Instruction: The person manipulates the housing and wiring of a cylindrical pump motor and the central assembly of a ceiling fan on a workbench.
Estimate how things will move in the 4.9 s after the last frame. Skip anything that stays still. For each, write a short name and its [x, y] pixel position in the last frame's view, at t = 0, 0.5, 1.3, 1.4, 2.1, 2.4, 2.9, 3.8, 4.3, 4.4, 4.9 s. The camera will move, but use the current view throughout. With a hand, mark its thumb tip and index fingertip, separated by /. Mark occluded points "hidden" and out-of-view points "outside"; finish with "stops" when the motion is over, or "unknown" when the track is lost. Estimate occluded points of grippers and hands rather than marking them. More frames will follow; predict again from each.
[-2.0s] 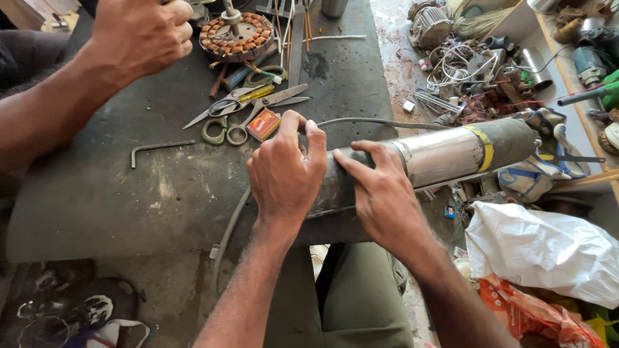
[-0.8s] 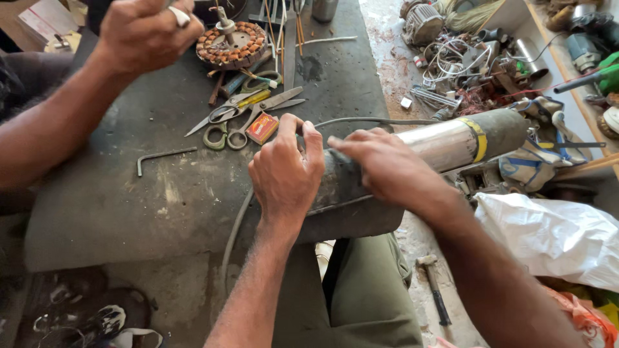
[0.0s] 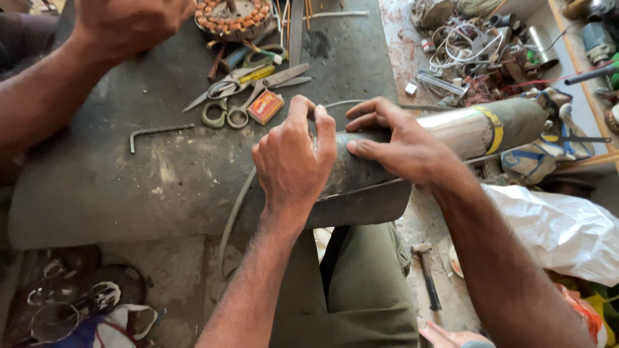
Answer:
cylindrical submersible pump motor with yellow band: [426, 137] [426, 137] [426, 137] [426, 137] [463, 148] [468, 110] [418, 43] [434, 119] [410, 138] [405, 138] [376, 158]
left hand: [321, 108]/[313, 114] [321, 107]/[312, 112] [339, 131]/[330, 116] [331, 127]/[320, 114] [324, 107]/[310, 105] [307, 89]/[292, 87] [315, 99]/[306, 96] [313, 103]/[300, 96] [313, 107]/[302, 98] stops
right hand: [351, 147]/[349, 115] [351, 137]/[350, 115] [362, 127]/[359, 122] [361, 133]/[360, 125] [357, 126]/[356, 118] [349, 109]/[350, 107] [349, 114]/[355, 111] [347, 135]/[341, 114] [340, 141]/[333, 111] [342, 145]/[333, 107] [358, 157]/[327, 117]

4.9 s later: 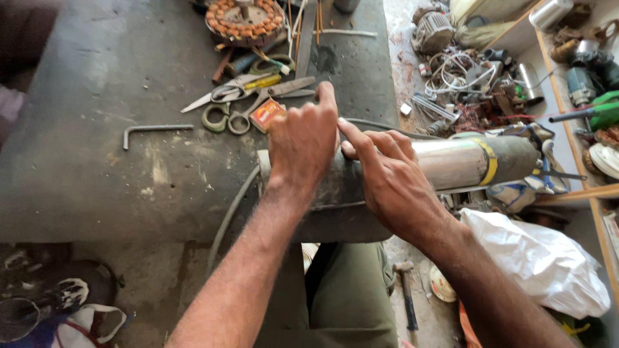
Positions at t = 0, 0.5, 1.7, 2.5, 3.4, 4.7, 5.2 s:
right hand: [370, 163]/[347, 120] [375, 176]/[348, 135] [376, 150]/[355, 129] [374, 152]/[349, 140] [369, 165]/[348, 141] [373, 162]/[352, 132] [375, 167]/[345, 141]

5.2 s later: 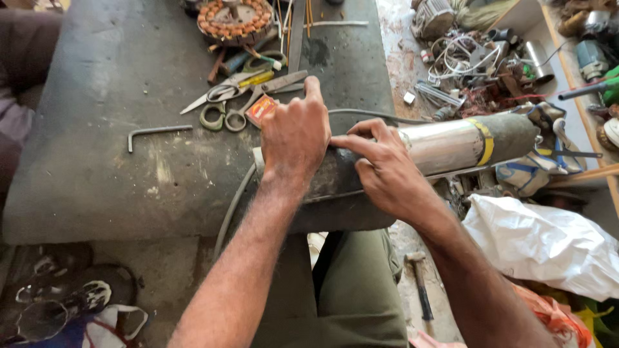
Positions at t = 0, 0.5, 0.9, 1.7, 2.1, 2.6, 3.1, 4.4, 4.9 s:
cylindrical submersible pump motor with yellow band: [412, 150] [416, 141] [423, 142] [410, 140] [431, 133] [434, 119] [420, 137] [428, 148] [428, 148]
left hand: [314, 105]/[307, 93] [314, 100]/[305, 90] [314, 99]/[306, 87] [312, 100]/[304, 89] [315, 101]/[307, 94] [314, 97]/[304, 90] [312, 92]/[305, 81] [306, 73]/[310, 59] [328, 86]/[327, 75]
right hand: [365, 163]/[333, 139] [375, 150]/[342, 130] [377, 152]/[355, 130] [368, 169]/[348, 135] [364, 102]/[348, 66] [338, 82]/[317, 53] [372, 170]/[340, 133] [315, 113]/[316, 94] [334, 86]/[334, 84]

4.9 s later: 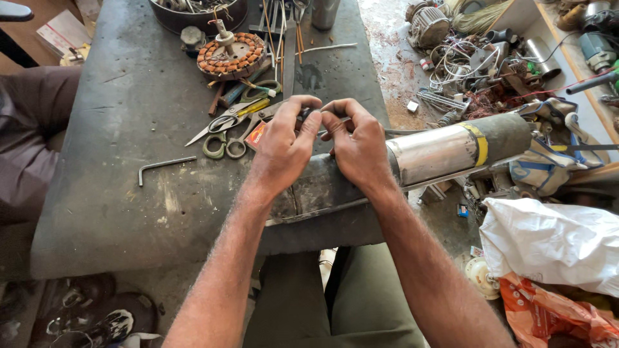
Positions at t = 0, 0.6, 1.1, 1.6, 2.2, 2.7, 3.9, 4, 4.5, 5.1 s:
left hand: [317, 116]/[316, 106] [308, 110]/[303, 108] [302, 107]/[296, 108] [303, 108]/[297, 107] [303, 107]/[296, 105] [331, 132]/[331, 119] [320, 120]/[316, 118] stops
right hand: [323, 115]/[323, 113] [345, 112]/[336, 109] [338, 121]/[336, 113] [341, 119]/[337, 107] [342, 155]/[341, 143] [338, 130]/[336, 124] [356, 181]/[341, 171] [357, 174]/[341, 160] [350, 175]/[335, 161] [359, 184]/[330, 167]

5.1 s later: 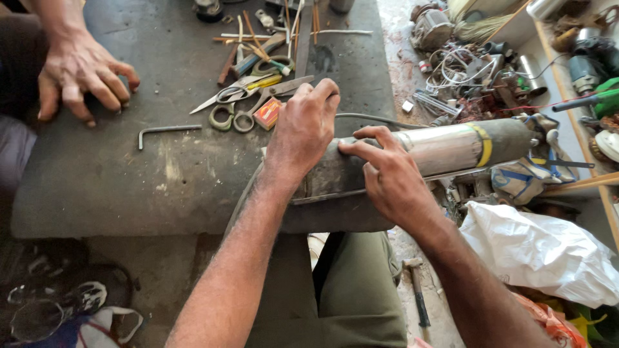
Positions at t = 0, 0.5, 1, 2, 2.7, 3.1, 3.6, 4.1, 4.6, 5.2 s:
cylindrical submersible pump motor with yellow band: [412, 153] [412, 153] [412, 153] [412, 153] [412, 153] [412, 153] [412, 153] [412, 153] [407, 159] [448, 149]
left hand: [338, 97]/[333, 94] [337, 99]/[333, 96] [338, 98]/[334, 95] [340, 99]/[334, 97] [339, 99]/[334, 98] [340, 99]/[334, 97] [339, 99]/[333, 98] [337, 99]/[333, 97] [336, 101]/[330, 97] [342, 89]/[336, 81]
right hand: [372, 166]/[343, 146] [381, 167]/[357, 147] [373, 176]/[351, 150] [373, 171]/[351, 134] [376, 174]/[361, 141] [367, 183]/[347, 153] [362, 187]/[347, 146] [374, 182]/[354, 144] [369, 173]/[352, 144] [386, 109]/[380, 96]

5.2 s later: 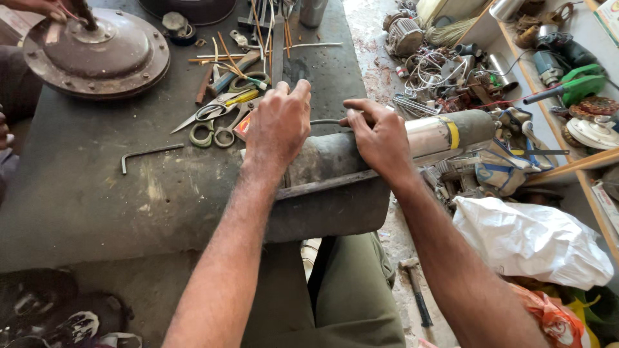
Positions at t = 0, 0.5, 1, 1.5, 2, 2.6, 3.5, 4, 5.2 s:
cylindrical submersible pump motor with yellow band: [408, 141] [391, 143] [386, 141] [381, 142] [379, 148] [376, 153] [379, 151] [376, 155] [378, 145]
right hand: [352, 111]/[346, 100] [344, 168]/[338, 135] [344, 183]/[342, 144] [337, 185]/[328, 149] [339, 189]/[319, 152] [343, 189]/[320, 154] [339, 190]/[331, 147] [336, 195]/[328, 151] [336, 193]/[325, 150]

